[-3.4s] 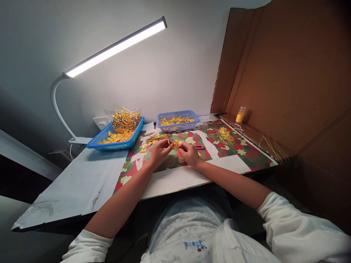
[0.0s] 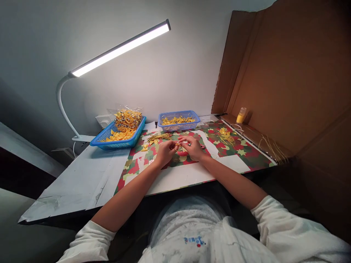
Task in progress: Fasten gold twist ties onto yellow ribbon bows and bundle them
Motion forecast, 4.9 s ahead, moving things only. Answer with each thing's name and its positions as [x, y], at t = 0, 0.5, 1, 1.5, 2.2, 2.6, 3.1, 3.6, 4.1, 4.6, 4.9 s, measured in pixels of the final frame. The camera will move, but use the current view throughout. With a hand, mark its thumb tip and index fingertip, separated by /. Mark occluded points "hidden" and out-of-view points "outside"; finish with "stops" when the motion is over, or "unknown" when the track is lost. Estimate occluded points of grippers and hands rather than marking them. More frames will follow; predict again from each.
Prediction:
needle with yellow thread: [182, 142] [208, 129] [272, 112] [254, 98] [216, 69] [186, 113] [172, 120] [179, 132] stops
left hand: [177, 146]/[177, 149] [175, 146]/[173, 149] [174, 146]/[172, 149] [174, 147]/[172, 150] [188, 138]/[191, 128] [154, 113]/[156, 120] [182, 139]/[187, 140] [172, 128]/[182, 132] [172, 128]/[184, 133] [175, 130]/[185, 135] [178, 134]/[180, 137]
right hand: [180, 142]/[179, 143] [214, 119]/[215, 122] [311, 95]/[300, 97] unknown

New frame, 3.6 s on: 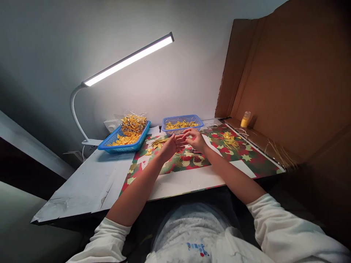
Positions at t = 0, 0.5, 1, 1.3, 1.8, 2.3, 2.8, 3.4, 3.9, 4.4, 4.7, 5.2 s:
needle with yellow thread: [183, 136] [181, 137] [180, 137] [182, 138] [189, 134] [189, 134] [190, 134] [189, 136] [206, 131] [213, 128] [219, 127] [226, 126]
left hand: [175, 132]/[185, 136] [176, 133]/[187, 138] [178, 135]/[188, 140] [181, 138]/[183, 141] [177, 136]/[177, 140] [175, 138]/[178, 144] [176, 142]/[177, 141] [184, 145]/[182, 149] [173, 149]/[170, 152] [170, 149]/[165, 153] stops
right hand: [186, 139]/[184, 140] [184, 141]/[180, 140] [182, 143]/[179, 140] [181, 139]/[182, 141] [191, 131]/[191, 134] [193, 131]/[193, 135] [194, 130]/[195, 133] [195, 129]/[196, 132] [208, 126]/[209, 130] [214, 128]/[215, 132] [219, 127]/[218, 130] [226, 128]/[225, 130]

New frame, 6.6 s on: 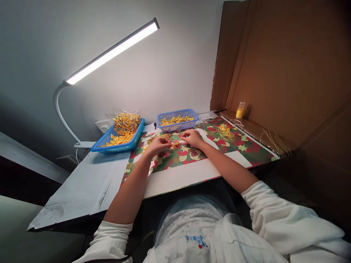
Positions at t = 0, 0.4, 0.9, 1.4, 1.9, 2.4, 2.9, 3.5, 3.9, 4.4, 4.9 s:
left hand: [172, 146]/[170, 146] [172, 145]/[170, 144] [176, 143]/[175, 144] [183, 141]/[182, 143] [177, 141]/[177, 144] [177, 145]/[174, 149] [180, 142]/[176, 146] [182, 139]/[181, 143] [181, 138]/[181, 141] [181, 136]/[181, 139] [181, 135]/[181, 138]
right hand: [181, 138]/[182, 140] [182, 139]/[182, 140] [184, 138]/[184, 139] [183, 138]/[183, 139] [184, 136]/[183, 137] [184, 136]/[183, 138] [183, 136]/[183, 137] [184, 135]/[184, 136] [180, 141]/[181, 144] stops

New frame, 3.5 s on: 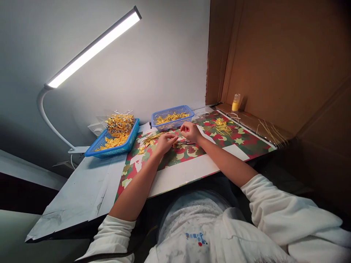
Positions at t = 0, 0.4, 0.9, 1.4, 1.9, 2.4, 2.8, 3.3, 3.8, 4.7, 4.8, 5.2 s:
yellow ribbon bow: [177, 145] [177, 145] [177, 145] [177, 145] [177, 145] [177, 145] [177, 145] [177, 145] [172, 144] [169, 145] stops
needle with yellow thread: [180, 132] [177, 137] [176, 138] [176, 137] [177, 137] [173, 140] [174, 139] [172, 138] hidden hidden hidden hidden
left hand: [178, 137]/[178, 140] [177, 136]/[177, 139] [177, 134]/[177, 137] [177, 133]/[177, 136] [176, 134]/[177, 136] [174, 142]/[173, 142] [173, 143]/[173, 144] [175, 143]/[173, 141] [175, 139]/[172, 141] [175, 139]/[170, 140] stops
right hand: [180, 132]/[180, 134] [177, 139]/[178, 142] [176, 143]/[177, 145] [177, 139]/[178, 143] [175, 139]/[175, 143] [173, 139]/[174, 142] [174, 138]/[174, 141] [172, 138]/[173, 141] [174, 143]/[173, 142] [172, 143]/[171, 142] stops

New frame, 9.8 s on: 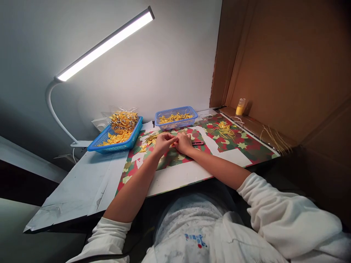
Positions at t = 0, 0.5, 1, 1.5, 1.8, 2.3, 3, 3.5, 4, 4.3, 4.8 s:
red and black thread snips: [197, 143] [193, 144] [189, 144] [178, 140] [178, 142] [176, 142] [175, 142] [175, 141] [181, 136] [182, 147] [181, 148]
needle with yellow thread: hidden [169, 132] [168, 134] [167, 135] [168, 135] [168, 135] [168, 136] [168, 136] [164, 133] [161, 134] hidden
left hand: [180, 138]/[174, 139] [171, 132]/[167, 134] [169, 131]/[165, 134] [169, 131]/[164, 134] [168, 131]/[164, 133] [169, 131]/[165, 134] [171, 132]/[166, 134] [171, 132]/[166, 134] [167, 130]/[163, 133] [163, 134]/[159, 134] [172, 144]/[169, 145]
right hand: [175, 141]/[174, 142] [177, 142]/[179, 139] [192, 146]/[195, 146] [179, 142]/[179, 143] [178, 143]/[178, 143] [177, 144]/[178, 143] [177, 144]/[177, 142] [177, 143]/[177, 143] [181, 139]/[182, 139] [182, 147]/[184, 145] [179, 147]/[182, 146]

